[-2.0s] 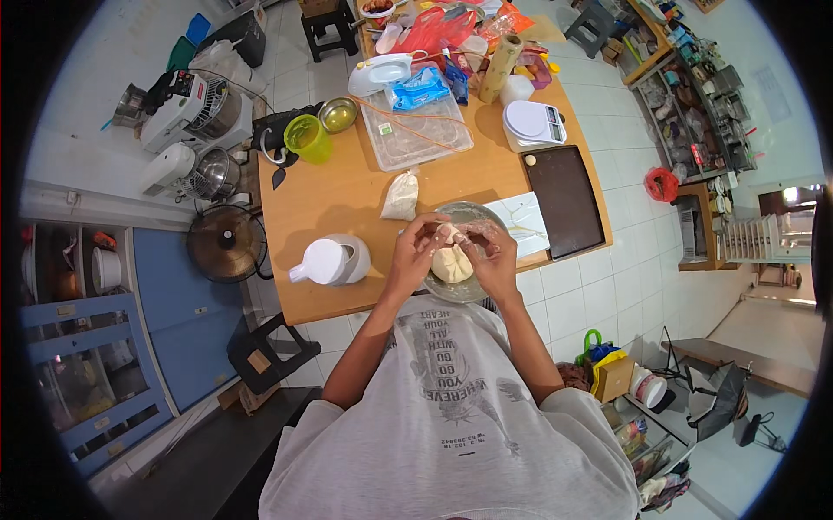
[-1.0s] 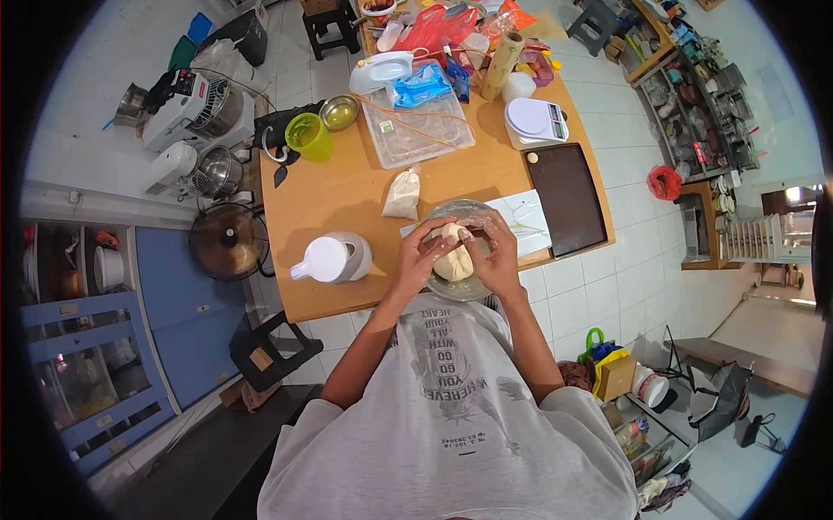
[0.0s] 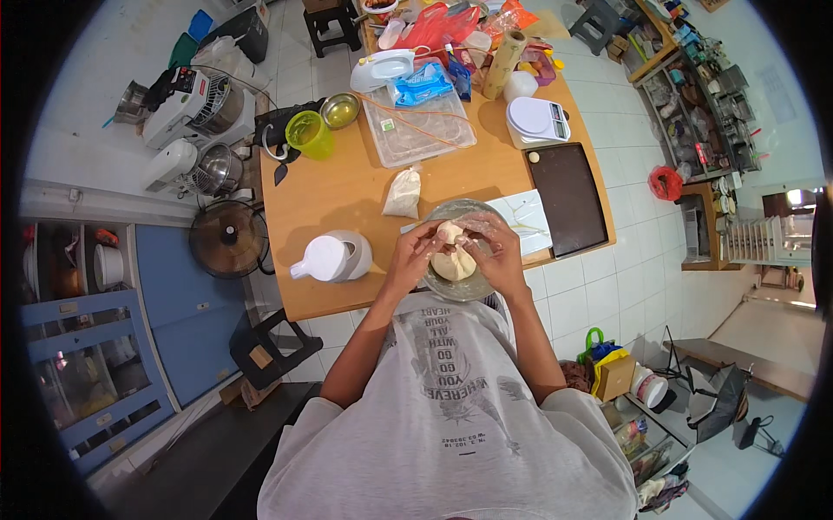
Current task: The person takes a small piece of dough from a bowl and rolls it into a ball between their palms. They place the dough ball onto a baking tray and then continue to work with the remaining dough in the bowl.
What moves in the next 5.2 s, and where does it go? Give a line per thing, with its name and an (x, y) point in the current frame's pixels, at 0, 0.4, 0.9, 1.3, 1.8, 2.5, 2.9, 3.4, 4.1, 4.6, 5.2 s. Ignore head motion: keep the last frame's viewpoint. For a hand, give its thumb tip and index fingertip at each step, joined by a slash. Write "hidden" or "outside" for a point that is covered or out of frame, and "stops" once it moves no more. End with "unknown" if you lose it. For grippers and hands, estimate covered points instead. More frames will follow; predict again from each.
small piece of dough: (449, 233) (450, 227) (446, 231) (451, 238) (451, 231) (446, 238) (444, 237) (440, 243) (459, 240) (425, 242) (438, 256)
left hand: (446, 236)/(450, 223) (444, 226)/(449, 215) (435, 220)/(445, 220) (444, 224)/(452, 228) (437, 226)/(442, 220) (438, 224)/(445, 233) (449, 240)/(449, 233) (442, 246)/(444, 241) (460, 247)/(455, 233) (418, 241)/(418, 231) (444, 255)/(444, 241)
right hand: (465, 235)/(462, 225) (464, 231)/(465, 214) (459, 237)/(459, 221) (460, 245)/(460, 229) (458, 231)/(458, 224) (458, 245)/(457, 228) (459, 244)/(459, 235) (455, 258)/(458, 237) (476, 240)/(473, 237) (492, 233)/(491, 221) (464, 247)/(464, 232)

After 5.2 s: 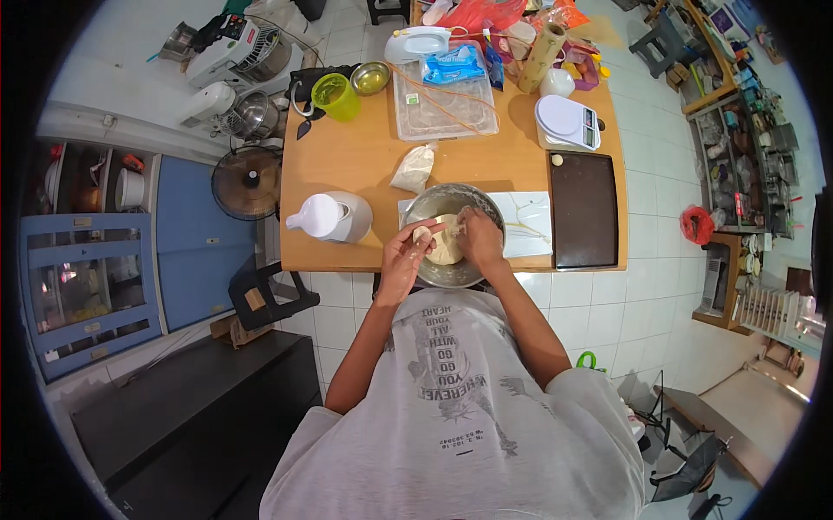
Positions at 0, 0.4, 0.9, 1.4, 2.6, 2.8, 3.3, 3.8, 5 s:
left hand: (426, 236)/(432, 222) (417, 223)/(433, 196) (407, 200)/(451, 183) (396, 244)/(443, 197) (393, 219)/(441, 174) (405, 223)/(453, 176) (376, 208)/(434, 158) (393, 189)/(462, 150) (398, 177)/(460, 151)
right hand: (460, 234)/(463, 219) (462, 232)/(458, 208) (424, 236)/(427, 187) (417, 257)/(418, 199) (438, 242)/(434, 192) (443, 250)/(433, 200) (416, 261)/(393, 216) (446, 217)/(437, 174) (501, 200)/(489, 149)

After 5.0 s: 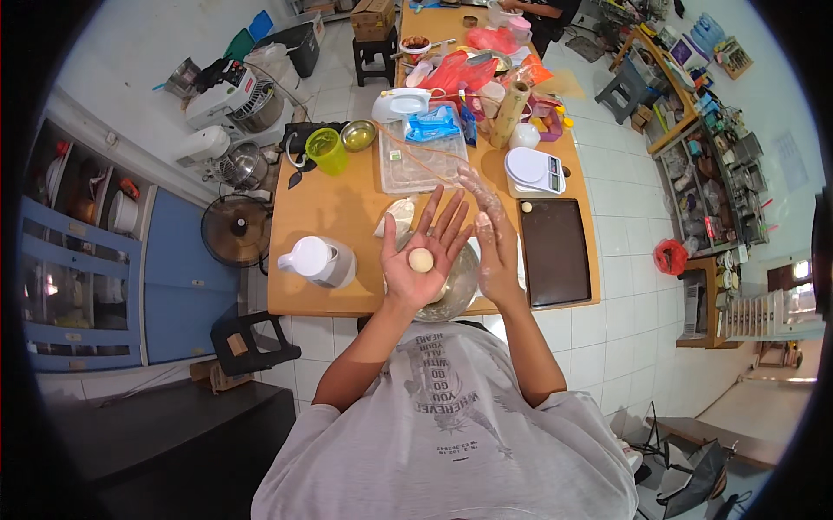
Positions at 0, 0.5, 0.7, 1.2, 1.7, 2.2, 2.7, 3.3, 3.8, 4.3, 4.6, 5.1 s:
small piece of dough: (420, 260) hidden hidden hidden hidden hidden hidden hidden hidden hidden (426, 283) (433, 285)
left hand: (387, 211)/(439, 190) (412, 229)/(448, 198) (404, 221)/(456, 202) (393, 228)/(434, 202) (376, 249)/(411, 212) (375, 229)/(427, 194) (370, 223)/(424, 187) (387, 222)/(440, 198) (385, 239)/(437, 211) (377, 238)/(431, 214) (381, 237)/(439, 219) (393, 240)/(445, 226)
right hand: (474, 221)/(463, 182) (429, 258)/(434, 216) (425, 261)/(423, 223) (418, 257)/(410, 220) (412, 267)/(401, 234) (414, 255)/(405, 217) (411, 250)/(402, 213) (413, 267)/(406, 230) (420, 259)/(423, 215) (407, 278)/(396, 240) (444, 242)/(436, 195) (423, 224)/(427, 187)

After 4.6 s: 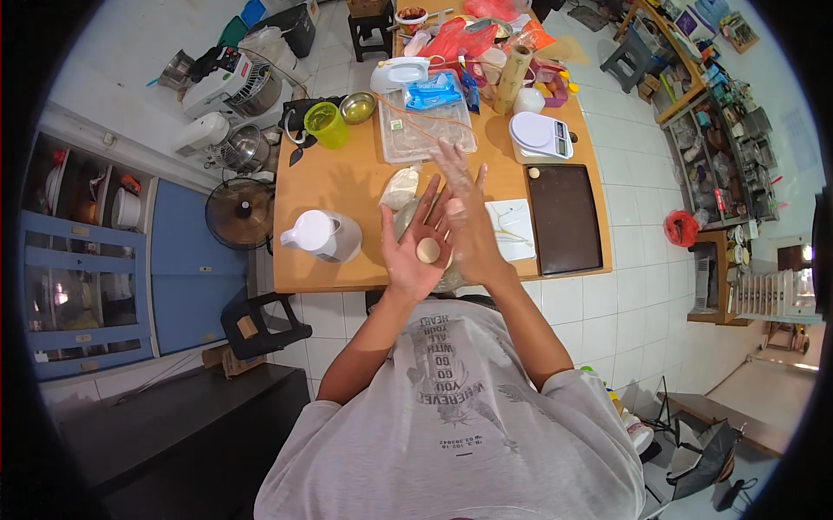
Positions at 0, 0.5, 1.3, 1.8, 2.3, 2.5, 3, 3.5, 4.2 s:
small piece of dough: (428, 250) (436, 252) (450, 250) (423, 227) (424, 228) (423, 228) (431, 237) (430, 244) (421, 243)
left hand: (380, 204)/(440, 183) (393, 207)/(447, 191) (407, 197)/(460, 187) (375, 179)/(439, 155) (373, 184)/(439, 156) (371, 188)/(432, 160) (387, 198)/(443, 185) (389, 197)/(451, 184) (380, 200)/(434, 181)
right hand: (444, 204)/(434, 156) (422, 188)/(425, 151) (427, 181)/(431, 146) (428, 262)/(427, 214) (432, 260)/(435, 209) (431, 266)/(429, 219) (436, 284)/(424, 243) (435, 283)/(428, 243) (427, 279)/(420, 246)

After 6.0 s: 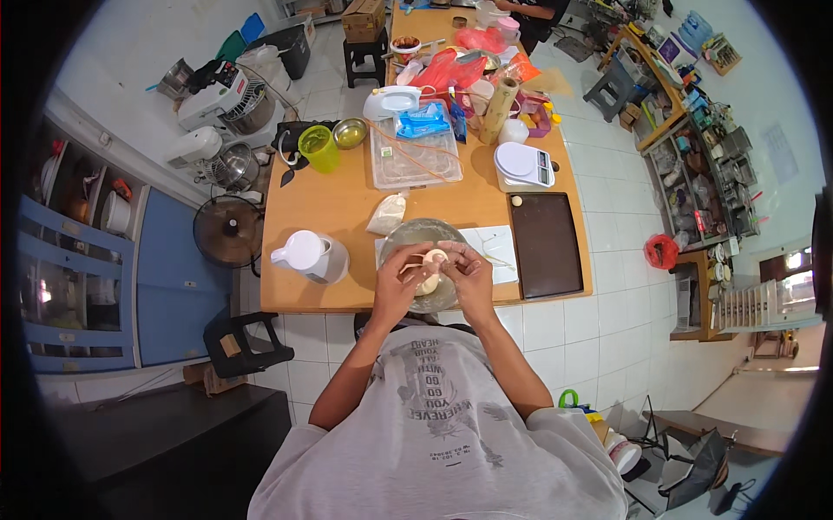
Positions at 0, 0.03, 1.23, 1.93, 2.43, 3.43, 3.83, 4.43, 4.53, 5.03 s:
small piece of dough: (435, 260) (435, 259) (429, 252) (427, 250) (427, 251) (426, 250) (422, 248) (418, 246) (420, 246) (430, 246)
left hand: (432, 267)/(429, 249) (433, 267)/(430, 249) (425, 259)/(424, 244) (421, 249)/(417, 232) (421, 254)/(417, 233) (424, 257)/(424, 236) (416, 249)/(415, 232) stops

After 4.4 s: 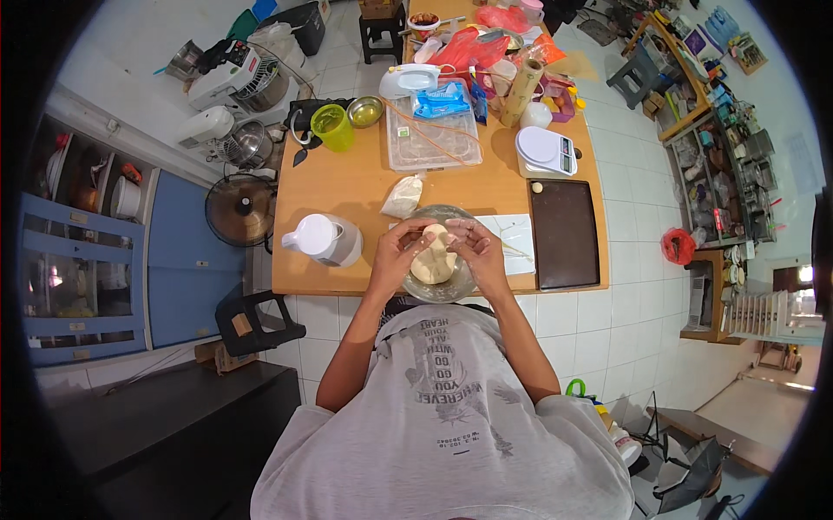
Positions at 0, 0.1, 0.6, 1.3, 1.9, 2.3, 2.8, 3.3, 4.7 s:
left hand: (433, 240)/(433, 222) (436, 237)/(435, 222) (434, 236)/(439, 222) (438, 240)/(439, 222) (441, 244)/(443, 226) (448, 249)/(448, 233) (446, 250)/(444, 231) (439, 255)/(440, 238) (430, 250)/(434, 237)
right hand: (451, 236)/(451, 222) (446, 242)/(448, 225) (449, 247)/(459, 219) (449, 242)/(460, 216) (453, 241)/(465, 218) (455, 245)/(464, 226) (454, 248)/(457, 224) (454, 249)/(450, 235) (445, 254)/(450, 234)

